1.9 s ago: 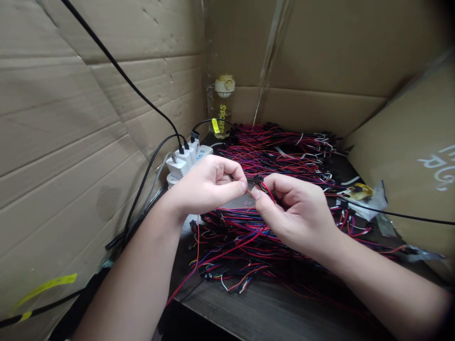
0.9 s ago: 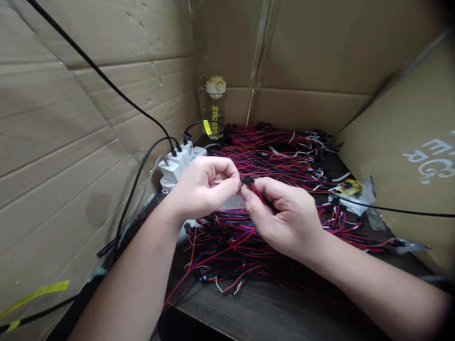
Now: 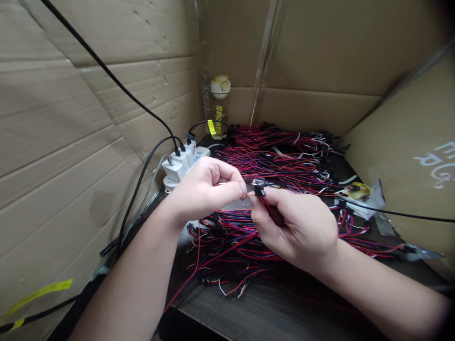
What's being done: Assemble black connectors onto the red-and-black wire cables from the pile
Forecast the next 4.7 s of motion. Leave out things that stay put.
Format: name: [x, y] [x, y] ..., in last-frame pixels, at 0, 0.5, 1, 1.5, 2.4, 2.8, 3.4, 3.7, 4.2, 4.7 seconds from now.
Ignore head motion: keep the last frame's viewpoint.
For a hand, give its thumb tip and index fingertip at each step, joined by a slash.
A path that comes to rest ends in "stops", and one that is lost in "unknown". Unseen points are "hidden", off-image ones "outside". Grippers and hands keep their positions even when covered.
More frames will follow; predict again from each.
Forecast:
red-and-black wire harness with black connector: [264, 201] [265, 197] [265, 197] [264, 197] [269, 194] [272, 194] [263, 194] [264, 197] [265, 195] [264, 199]
left hand: [245, 189]/[242, 201] [246, 193]/[243, 200] [243, 194]/[241, 200] [244, 194]/[240, 200] [245, 187]/[248, 204] [256, 189]/[249, 197] [248, 190]/[246, 195] [248, 192]/[247, 196] [249, 193]/[249, 199] [247, 199]/[241, 209]
right hand: [255, 201]/[257, 214] [251, 198]/[258, 212] [251, 198]/[260, 215] [252, 198]/[254, 208] [256, 194]/[259, 202] [257, 195]/[257, 197] [254, 197]/[251, 196] [254, 197]/[254, 203] [256, 197]/[256, 206] [255, 204]/[262, 219]

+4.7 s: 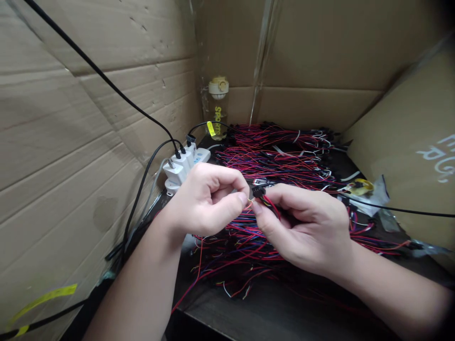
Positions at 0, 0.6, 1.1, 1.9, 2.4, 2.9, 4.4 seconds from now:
red-and-black wire harness with black connector: [266, 201] [269, 205] [273, 203] [276, 200] [281, 199] [285, 197] [278, 204]
left hand: [249, 201]/[243, 210] [252, 202]/[245, 210] [249, 202]/[249, 208] [256, 202]/[250, 210] [255, 202]/[250, 209] [232, 206]/[217, 214] [261, 218]/[248, 225]
right hand: [256, 206]/[264, 220] [258, 210]/[262, 223] [261, 207]/[269, 223] [259, 205]/[274, 228] [263, 205]/[276, 225] [262, 206]/[287, 226] [257, 216]/[290, 232]

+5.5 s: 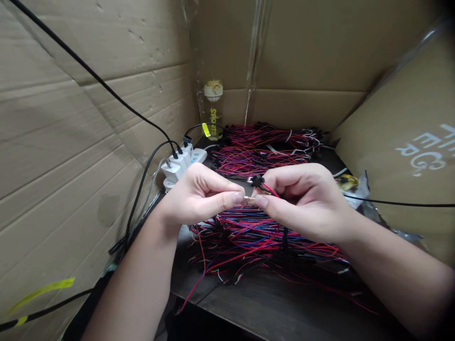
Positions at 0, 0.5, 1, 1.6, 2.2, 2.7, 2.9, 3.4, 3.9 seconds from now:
red-and-black wire harness with black connector: [267, 189] [267, 188] [269, 182] [269, 175] [271, 175] [267, 174] [263, 172] stops
left hand: [248, 202]/[229, 221] [246, 198]/[249, 205] [247, 191]/[247, 192] [247, 194]/[247, 191] [250, 191]/[250, 190] [250, 191]/[253, 184] [246, 188]/[254, 179] [248, 189]/[252, 182] [248, 190]/[250, 185]
right hand: [245, 200]/[279, 212] [250, 199]/[283, 212] [252, 190]/[270, 208] [245, 183]/[273, 208] [244, 185]/[270, 206] [242, 186]/[271, 205] [244, 180]/[263, 197] [244, 188]/[266, 203] [246, 185]/[268, 199]

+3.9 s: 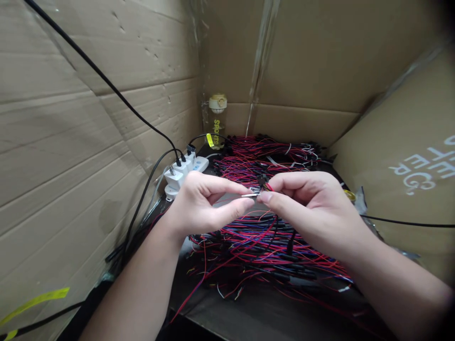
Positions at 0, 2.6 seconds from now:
red-and-black wire harness with black connector: [268, 188] [268, 163]
left hand: [253, 203]/[255, 198] [223, 169]/[218, 177]
right hand: [252, 198]/[273, 213] [331, 141]/[334, 148]

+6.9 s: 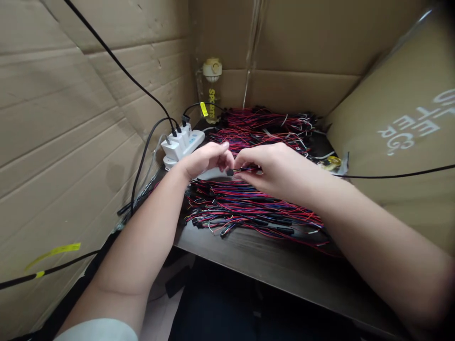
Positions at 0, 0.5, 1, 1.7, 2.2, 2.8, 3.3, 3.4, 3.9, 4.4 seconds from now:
red-and-black wire harness with black connector: [240, 171] [239, 164] [233, 163] [247, 168] [247, 141] [245, 147] [256, 152] [264, 157] [251, 161] [246, 151]
left hand: [235, 148]/[233, 169] [236, 167]/[229, 171] [227, 150]/[223, 149] [215, 156]/[220, 155] [204, 135]/[205, 141] [185, 106]/[190, 117] [232, 139]/[226, 139] [253, 166]/[237, 173] [254, 175]/[244, 184] [248, 159]/[241, 165]
right hand: [241, 176]/[237, 177] [235, 170]/[237, 165] [239, 174]/[237, 171] [285, 174]/[279, 174] [285, 140]/[285, 145] [261, 167]/[276, 179] [259, 151]/[262, 160] [257, 152]/[258, 162] [248, 150]/[252, 164] [234, 159]/[248, 175]

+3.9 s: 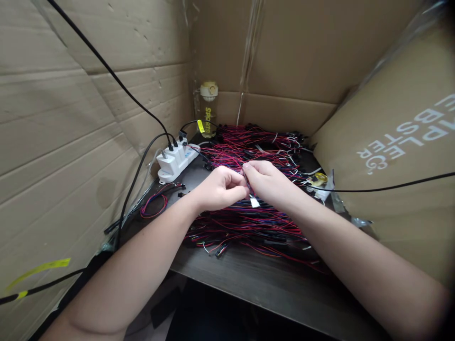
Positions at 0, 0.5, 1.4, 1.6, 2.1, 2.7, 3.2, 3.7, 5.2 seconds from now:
red-and-black wire harness with black connector: [245, 177] [241, 168] [231, 183] [243, 184] [234, 187] [229, 192] [236, 186] [227, 189] [229, 185]
left hand: [249, 192]/[239, 200] [243, 176]/[237, 181] [250, 162]/[230, 176] [248, 163]/[235, 176] [213, 153]/[224, 158] [227, 147]/[234, 156] [243, 158]/[245, 177] [214, 140]/[221, 152] [236, 163]/[234, 174]
right hand: [242, 166]/[247, 180] [229, 176]/[243, 192] [230, 216]/[250, 224] [234, 172]/[248, 197] [248, 195]/[257, 210] [238, 183]/[244, 195] [244, 166]/[253, 184] [246, 173]/[257, 191] [232, 172]/[239, 188]

